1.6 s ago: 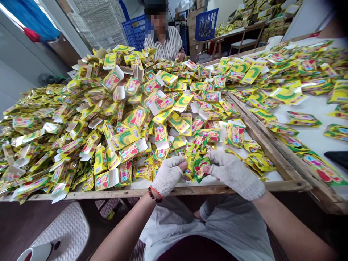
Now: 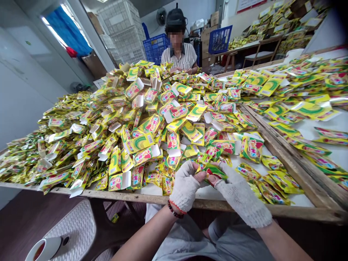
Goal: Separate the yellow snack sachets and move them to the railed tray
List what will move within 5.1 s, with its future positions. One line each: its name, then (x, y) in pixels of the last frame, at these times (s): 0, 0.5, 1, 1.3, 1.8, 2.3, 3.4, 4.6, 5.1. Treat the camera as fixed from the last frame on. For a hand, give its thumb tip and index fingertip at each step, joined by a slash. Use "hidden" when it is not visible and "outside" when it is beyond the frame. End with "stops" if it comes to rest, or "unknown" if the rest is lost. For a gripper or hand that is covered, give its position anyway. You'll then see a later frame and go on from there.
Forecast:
bunch of green and yellow sachets: (212, 168) (218, 174) (223, 176) (219, 178) (218, 176) hidden hidden hidden hidden
yellow snack carton: (173, 142) (174, 144) (197, 174) (207, 180) (204, 177) (210, 182) hidden hidden hidden
bunch of yellow sachets: hidden hidden hidden hidden hidden hidden (248, 172) (234, 173) (223, 172)
yellow snack carton: hidden hidden hidden hidden hidden hidden (191, 166) hidden (201, 170)
left hand: (208, 174)/(200, 171) (175, 144)/(181, 141) (197, 183)/(197, 163) (203, 189)/(203, 171) (203, 185)/(202, 166) (203, 186)/(207, 166) (225, 182)/(229, 181) (215, 179)/(202, 159) (202, 175)/(202, 170)
right hand: (210, 173)/(210, 166) (220, 169)/(218, 166) (222, 172)/(221, 166) (218, 173)/(214, 169) (220, 174)/(213, 169) (211, 187)/(209, 192) (247, 170)/(251, 171) (235, 167)/(232, 162) (222, 165)/(219, 164)

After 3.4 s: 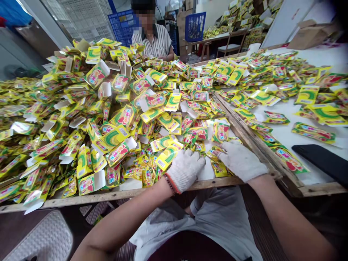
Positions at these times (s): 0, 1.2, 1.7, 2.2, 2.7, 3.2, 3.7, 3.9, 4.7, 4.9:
bunch of yellow sachets: (217, 154) (205, 156) (196, 157) (196, 155) (195, 155) (195, 159) hidden hidden hidden hidden
yellow snack carton: (169, 156) hidden (176, 159) (180, 164) (186, 167) (186, 165) (185, 165) (185, 166) (184, 164) (202, 139)
left hand: (198, 166)/(202, 164) (190, 164)/(178, 148) (177, 163)/(178, 158) (180, 173)/(178, 150) (186, 179)/(185, 155) (179, 174)/(183, 153) (181, 174)/(182, 154) (180, 175)/(183, 154) (187, 165)/(181, 157) (178, 151)/(176, 145)
right hand: (216, 152)/(219, 153) (206, 151)/(204, 147) (195, 150)/(193, 150) (199, 149)/(198, 148) (192, 151)/(191, 153) (197, 159)/(198, 159) (193, 159)/(191, 162) (194, 162)/(195, 168) (193, 165)/(201, 172) (217, 141)/(214, 143)

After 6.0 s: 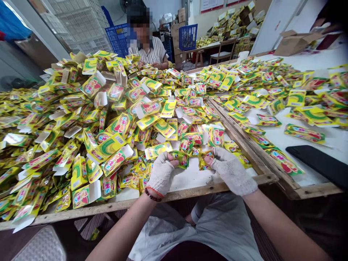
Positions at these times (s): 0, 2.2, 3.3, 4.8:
bunch of yellow sachets: (206, 159) (198, 159) hidden hidden
yellow snack carton: (158, 151) (174, 163) (183, 170) hidden
left hand: (181, 161)/(172, 160) (173, 173)/(173, 155) (179, 178)/(180, 159) (165, 181)/(159, 181)
right hand: (205, 158)/(206, 159) (196, 156)/(193, 152) (190, 173)/(187, 174) (207, 159)/(204, 160)

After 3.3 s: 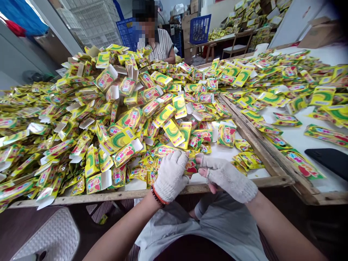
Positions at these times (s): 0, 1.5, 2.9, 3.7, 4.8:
yellow snack carton: (167, 152) (167, 152) (173, 159) (184, 168) (188, 161)
bunch of yellow sachets: hidden (207, 151) (200, 154) (197, 165) hidden
left hand: (186, 174)/(188, 155) (172, 176)/(167, 175) (171, 167)/(169, 152) (185, 175)/(178, 162) (188, 169)/(180, 157)
right hand: (198, 169)/(194, 170) (215, 156)/(212, 158) (202, 152)/(198, 151) (196, 163)/(192, 158) (196, 166)/(200, 170)

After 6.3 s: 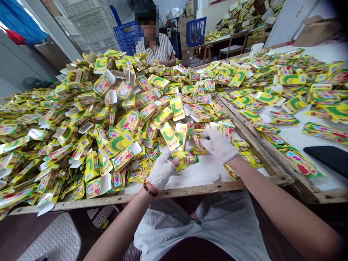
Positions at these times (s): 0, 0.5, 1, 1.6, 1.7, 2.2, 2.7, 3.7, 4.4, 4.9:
bunch of green and yellow sachets: (184, 159) (192, 166) (192, 162) (208, 154) (212, 152) (211, 142) (203, 149) hidden hidden hidden
yellow snack carton: hidden (170, 136) (170, 136) (181, 129) (183, 135) (175, 132) (182, 159) (193, 168) (187, 165) (301, 47)
left hand: (183, 159)/(180, 153) (186, 158)/(184, 163) (191, 160)/(189, 161) (172, 139)/(177, 127) (175, 145)/(179, 128) (169, 139)/(173, 119) (183, 167)/(181, 148) (189, 177)/(191, 154) (189, 168)/(183, 159) (179, 163)/(174, 169)
right hand: (201, 139)/(204, 142) (200, 158)/(199, 161) unknown

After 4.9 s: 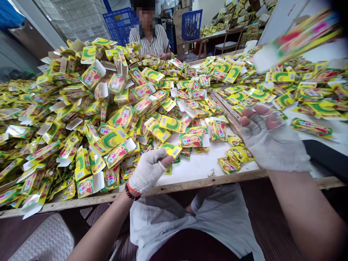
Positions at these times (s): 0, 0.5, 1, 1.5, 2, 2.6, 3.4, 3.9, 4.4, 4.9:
bunch of yellow sachets: (228, 165) (226, 164) (198, 155) (196, 162) (198, 153) (201, 157) (198, 157) hidden hidden hidden
yellow snack carton: hidden hidden hidden (169, 145) (178, 143) (179, 159) (184, 161) (186, 161) (184, 162) (195, 142)
left hand: (175, 159)/(170, 165) (187, 150)/(189, 150) (195, 161)/(192, 160) (182, 155)/(179, 154) (177, 149)/(174, 148) (183, 168)/(176, 155) (184, 169)/(181, 157) (181, 170)/(181, 157) (189, 171)/(180, 146) (169, 159)/(168, 154)
right hand: (256, 118)/(246, 116) (228, 164)/(225, 161) (202, 153)/(202, 152) (194, 162)/(191, 156) (197, 150)/(193, 145) (199, 155)/(198, 150) (196, 159)/(196, 154) (196, 160)/(195, 164) (192, 164)/(196, 174) (210, 144)/(208, 150)

